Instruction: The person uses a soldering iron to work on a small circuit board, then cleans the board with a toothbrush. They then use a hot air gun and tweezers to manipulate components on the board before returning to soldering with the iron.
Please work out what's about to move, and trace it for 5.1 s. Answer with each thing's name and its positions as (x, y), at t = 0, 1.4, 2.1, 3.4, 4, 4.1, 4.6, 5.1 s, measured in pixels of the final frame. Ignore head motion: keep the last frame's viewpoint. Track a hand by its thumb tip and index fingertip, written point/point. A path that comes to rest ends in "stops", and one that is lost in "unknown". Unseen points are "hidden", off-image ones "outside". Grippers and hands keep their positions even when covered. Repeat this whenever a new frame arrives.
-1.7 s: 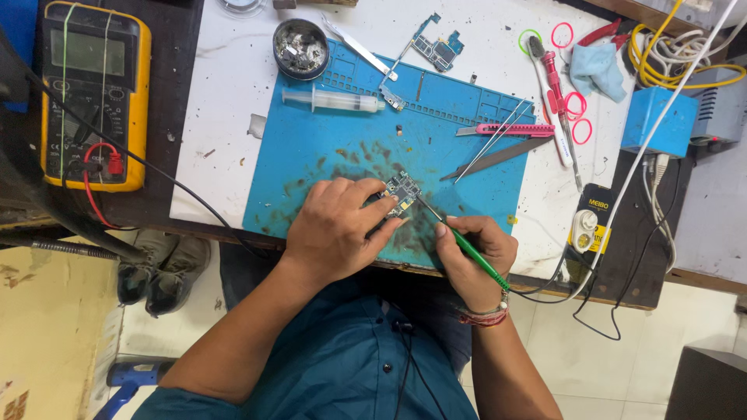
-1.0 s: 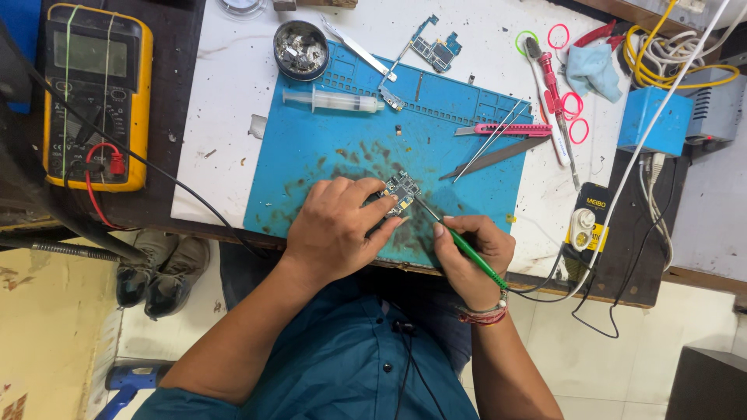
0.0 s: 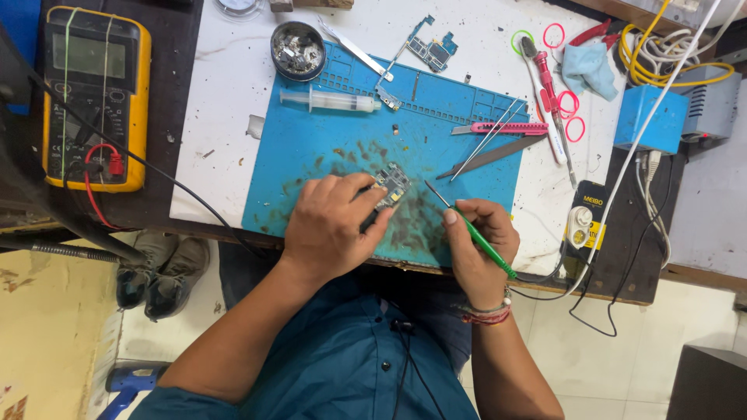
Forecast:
green soldering iron: (476, 236) (460, 228) (462, 226) (469, 225) (465, 231) (465, 228) (459, 232) (452, 232)
left hand: (387, 212)/(384, 190) (383, 210)/(384, 194) (383, 208)/(383, 194) (350, 51)/outside (378, 216)/(370, 171) (376, 218)/(375, 179) (377, 214)/(379, 188) (377, 210)/(380, 181)
right hand: (451, 214)/(459, 206) (430, 208)/(437, 204) (432, 204)/(439, 202) (442, 207)/(448, 202) (439, 210)/(445, 205) (439, 210)/(445, 203) (429, 211)/(437, 207) (422, 208)/(432, 206)

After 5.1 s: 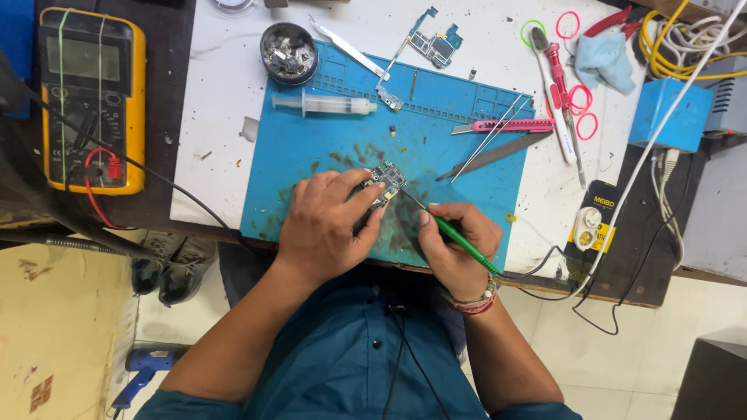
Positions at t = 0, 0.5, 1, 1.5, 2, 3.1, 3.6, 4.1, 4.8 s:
green soldering iron: (455, 236) (455, 237) (456, 237) (457, 238) (455, 236) (457, 236) (455, 238) (467, 227) (474, 192)
long metal tweezers: (491, 136) (491, 136) (491, 136) (491, 136) (491, 136) (491, 136) (491, 136) (491, 136) (509, 131)
right hand: (425, 211)/(435, 209) (424, 212)/(434, 210) (422, 212)/(432, 210) (424, 211)/(434, 209) (424, 212)/(433, 209) (424, 210)/(433, 208) (423, 211)/(431, 209) (442, 191)/(450, 172) (443, 175)/(479, 143)

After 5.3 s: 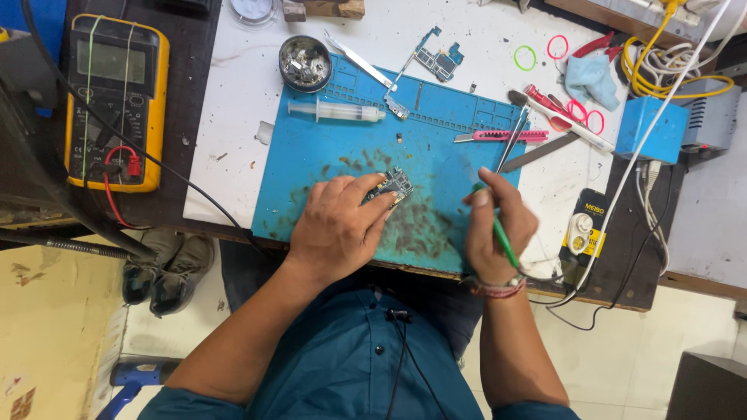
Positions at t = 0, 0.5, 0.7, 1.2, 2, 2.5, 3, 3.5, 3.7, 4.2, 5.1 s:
green soldering iron: (498, 230) (463, 241) (459, 239) stops
right hand: (480, 191)/(488, 172) (436, 220)/(444, 217) (432, 219)/(440, 217) stops

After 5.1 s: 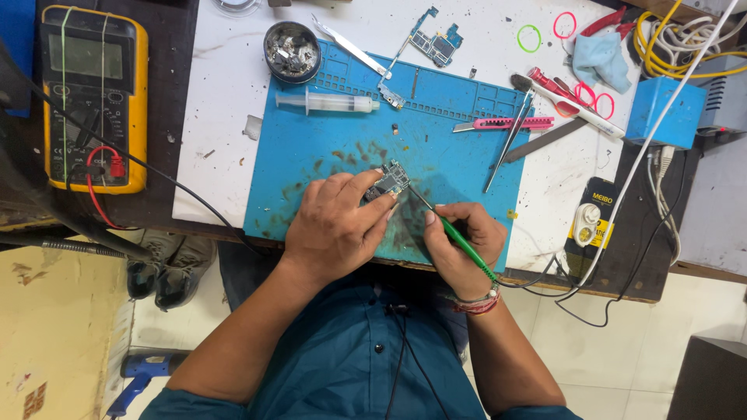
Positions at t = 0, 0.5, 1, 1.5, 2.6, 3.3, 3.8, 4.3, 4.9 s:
green soldering iron: (456, 236) (457, 236) (454, 238) (454, 239) (452, 239) (452, 240) (452, 239) (457, 235) (484, 223)
right hand: (431, 213)/(440, 212) (432, 213)/(441, 212) (430, 214)/(438, 213) (428, 214)/(436, 213) (428, 215)/(436, 213) (426, 216)/(435, 214) (425, 215)/(434, 213) (432, 211)/(440, 209) (452, 203)/(457, 196)

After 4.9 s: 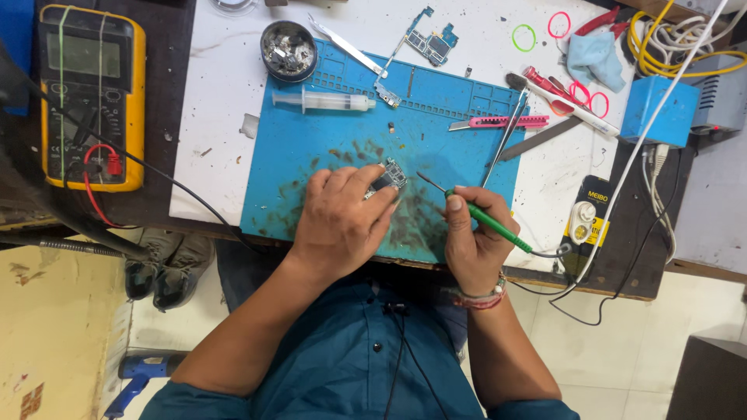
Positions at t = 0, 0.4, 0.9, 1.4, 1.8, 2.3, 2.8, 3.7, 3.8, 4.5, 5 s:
green soldering iron: (484, 218) (469, 223) (464, 222) (467, 220) (467, 220) (464, 223) (467, 221) (469, 218) (464, 229) (456, 236) (455, 237)
left hand: (391, 210)/(392, 191) (392, 210)/(392, 194) (394, 209)/(392, 194) (394, 210)/(392, 194) (395, 208)/(393, 194) (394, 208)/(393, 193) (393, 209)/(393, 195) (385, 208)/(377, 164) stops
right hand: (452, 198)/(458, 192) (442, 199)/(446, 201) (436, 199)/(441, 201) (438, 196)/(443, 200) (439, 197)/(443, 199) (439, 197)/(444, 199) (439, 198)/(443, 201) (442, 198)/(451, 195) (439, 204)/(449, 201) (429, 210)/(440, 213) (429, 211)/(439, 213)

